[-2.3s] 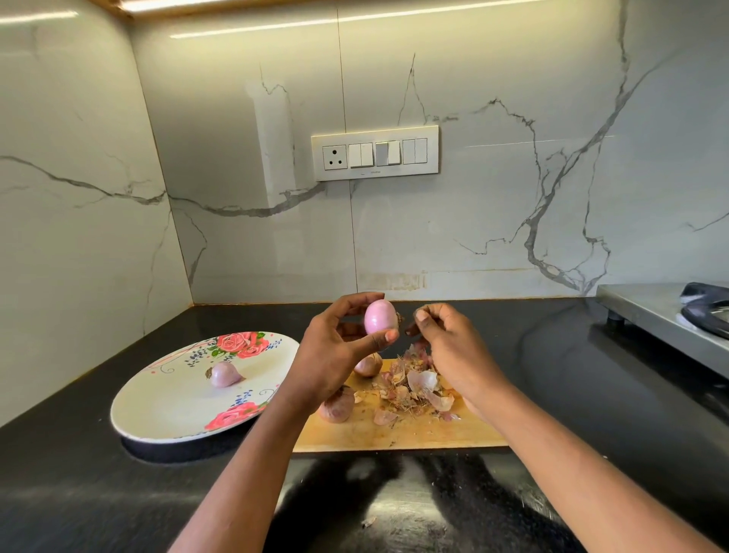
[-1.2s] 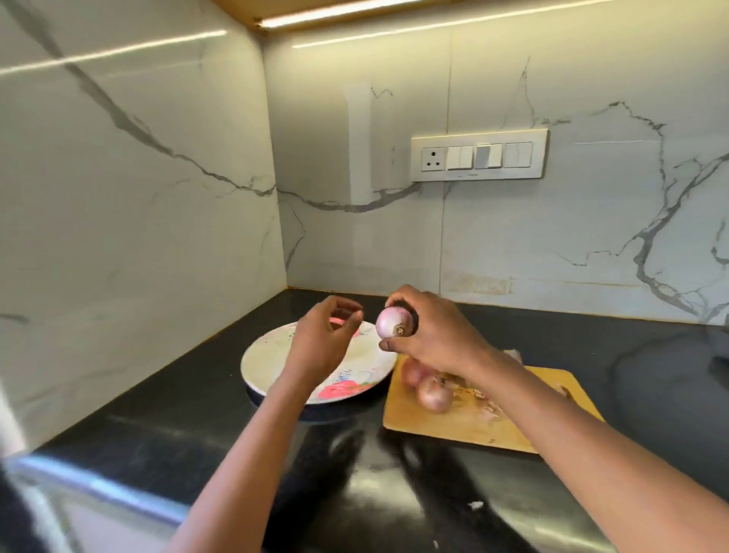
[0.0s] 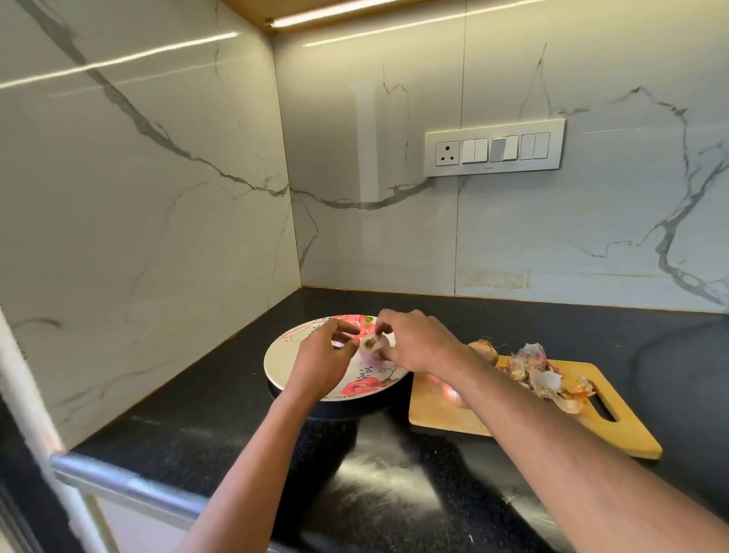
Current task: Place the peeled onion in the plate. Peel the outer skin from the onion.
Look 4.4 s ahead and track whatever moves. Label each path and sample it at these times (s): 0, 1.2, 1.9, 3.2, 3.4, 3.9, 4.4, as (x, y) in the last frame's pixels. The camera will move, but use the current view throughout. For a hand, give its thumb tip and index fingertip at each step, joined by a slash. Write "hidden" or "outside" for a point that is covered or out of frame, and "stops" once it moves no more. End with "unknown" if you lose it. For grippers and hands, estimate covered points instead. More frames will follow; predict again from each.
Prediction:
peeled pink onion: (374, 349) (487, 334) stops
left hand: (356, 337)/(359, 329) (486, 362)/(482, 314) (484, 363)/(482, 314) (480, 362)/(479, 320) stops
right hand: (380, 346)/(375, 328) (498, 339)/(492, 317) (496, 343)/(492, 317) (506, 346)/(505, 330) (499, 345)/(504, 331) (499, 351)/(501, 330) (508, 339)/(502, 328)

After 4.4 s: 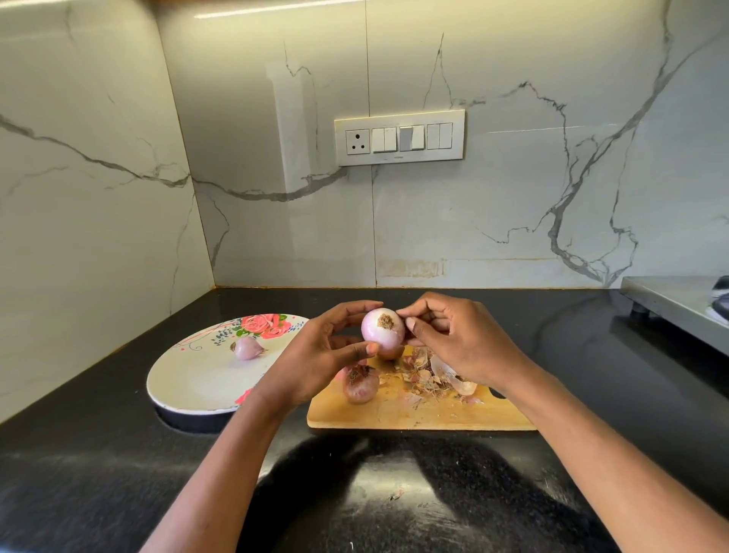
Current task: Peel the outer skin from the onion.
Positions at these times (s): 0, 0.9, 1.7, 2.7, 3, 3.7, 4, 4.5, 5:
peeled pink onion: (383, 328) (381, 323) (376, 318) (245, 361) (248, 360) (254, 357) stops
small brown-skinned onion: (391, 352) (391, 352) (391, 352) (391, 352) (391, 347) (392, 334) (404, 308) (398, 311) (388, 309)
left hand: (376, 349)/(379, 308) (379, 343)/(376, 302) (374, 333)/(373, 300) (214, 351)/(218, 339) (272, 325)/(274, 316) (378, 317)/(381, 308) (397, 324)/(394, 291) (400, 327)/(392, 292) (389, 317)/(389, 289)
right hand: (404, 327)/(400, 317) (397, 315)/(397, 312) (397, 341)/(391, 294) (255, 359)/(242, 337) (322, 327)/(313, 316) (386, 344)/(382, 317) (411, 296)/(400, 305) (416, 298)/(405, 298) (409, 309)/(404, 297)

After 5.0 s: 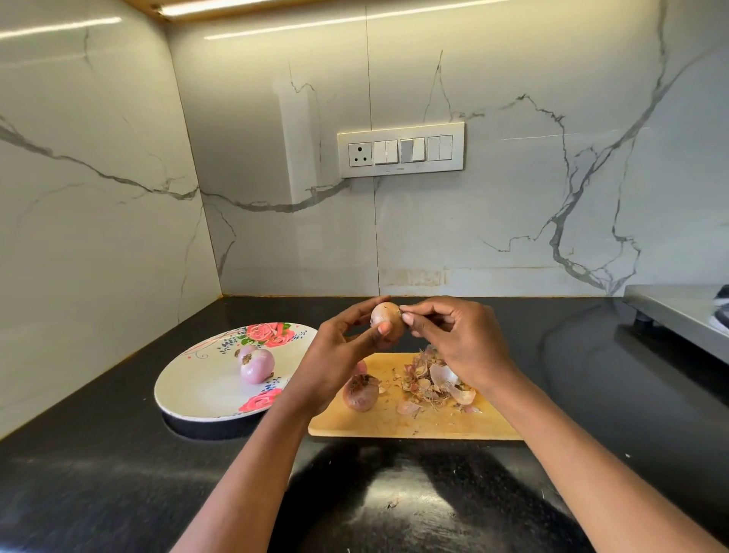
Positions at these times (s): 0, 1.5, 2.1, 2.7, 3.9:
left hand: (388, 327)/(388, 300) (384, 325)/(390, 304) (386, 324)/(396, 313) (384, 323)/(391, 303) (378, 316)/(395, 305)

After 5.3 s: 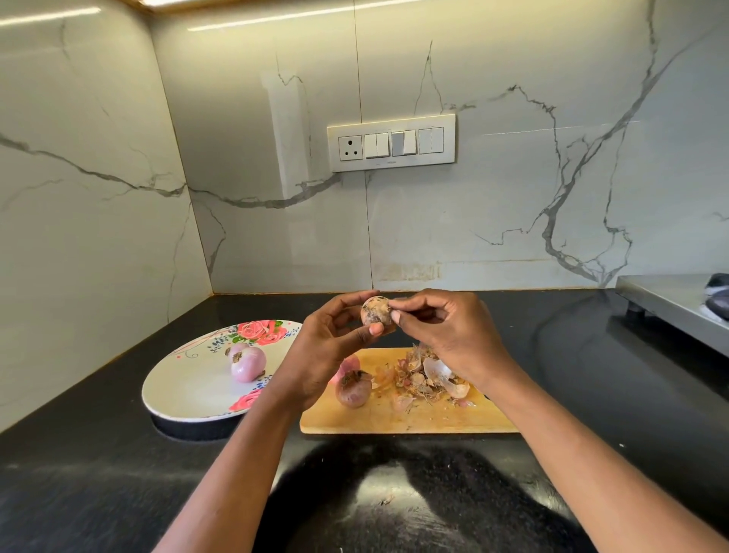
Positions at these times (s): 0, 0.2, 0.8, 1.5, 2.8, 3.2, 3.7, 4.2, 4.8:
left hand: (378, 330)/(375, 297) (378, 328)/(379, 297) (374, 323)/(371, 297) (372, 320)/(372, 298) (376, 321)/(380, 297) (372, 314)/(387, 298) (378, 320)/(386, 295) (371, 322)/(375, 298) (357, 306)/(372, 297)
right hand: (396, 318)/(392, 305) (402, 315)/(399, 303) (391, 316)/(388, 294) (391, 313)/(391, 300) (395, 317)/(393, 306) (397, 319)/(395, 309) (396, 314)/(396, 302) (409, 314)/(409, 306) (409, 333)/(409, 332)

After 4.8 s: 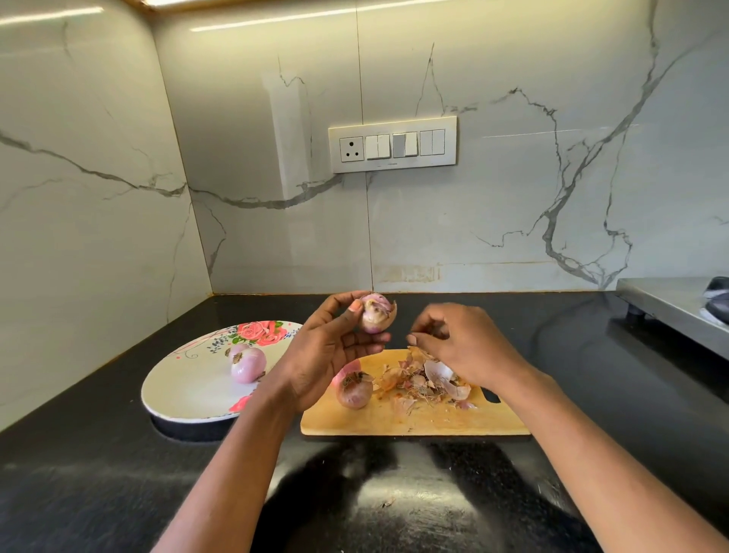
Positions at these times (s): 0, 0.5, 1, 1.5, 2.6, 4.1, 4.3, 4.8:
small brown-skinned onion: (376, 312) (383, 319) (381, 324) (380, 319) (380, 314) (379, 313) (382, 315) (363, 301)
left hand: (359, 308)/(373, 299) (378, 323)/(388, 301) (380, 327)/(387, 306) (377, 324)/(380, 301) (375, 322)/(375, 299) (371, 317)/(373, 297) (374, 319)/(377, 298) (350, 303)/(361, 285)
right hand: (410, 334)/(410, 333) (400, 316)/(394, 298) (400, 318)/(397, 308) (398, 317)/(396, 305) (408, 308)/(402, 300) (397, 303)/(398, 298) (398, 309)/(401, 301) (420, 311)/(415, 305)

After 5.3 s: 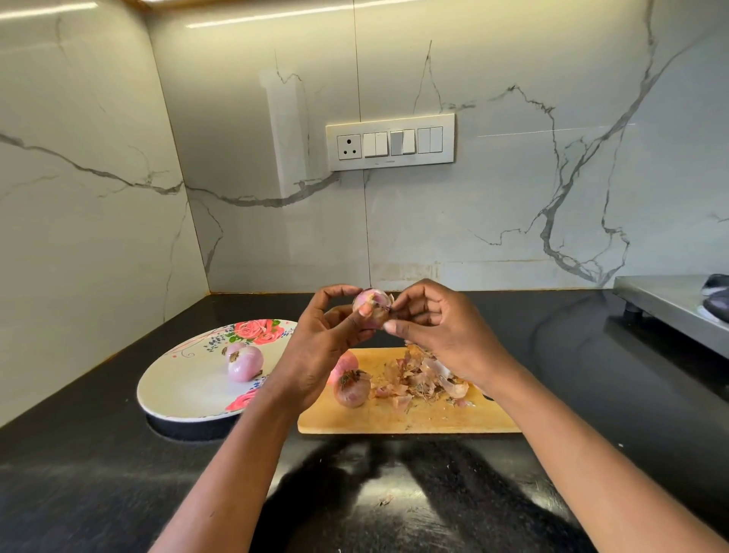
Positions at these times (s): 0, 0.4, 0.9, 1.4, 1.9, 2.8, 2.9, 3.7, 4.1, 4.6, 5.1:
left hand: (368, 313)/(363, 292) (359, 309)/(358, 290) (381, 326)/(379, 295) (372, 317)/(379, 302) (368, 314)/(376, 296) (368, 308)/(371, 288) (369, 309)/(371, 289) (373, 314)/(373, 289) (369, 314)/(373, 288) (370, 316)/(366, 290) (383, 326)/(373, 299)
right hand: (385, 330)/(391, 312) (404, 326)/(402, 321) (399, 310)/(392, 295) (399, 314)/(394, 303) (392, 319)/(387, 300) (390, 307)/(387, 294) (390, 310)/(389, 293) (394, 309)/(397, 304) (403, 298)/(409, 294) (400, 323)/(401, 311) (400, 309)/(392, 300)

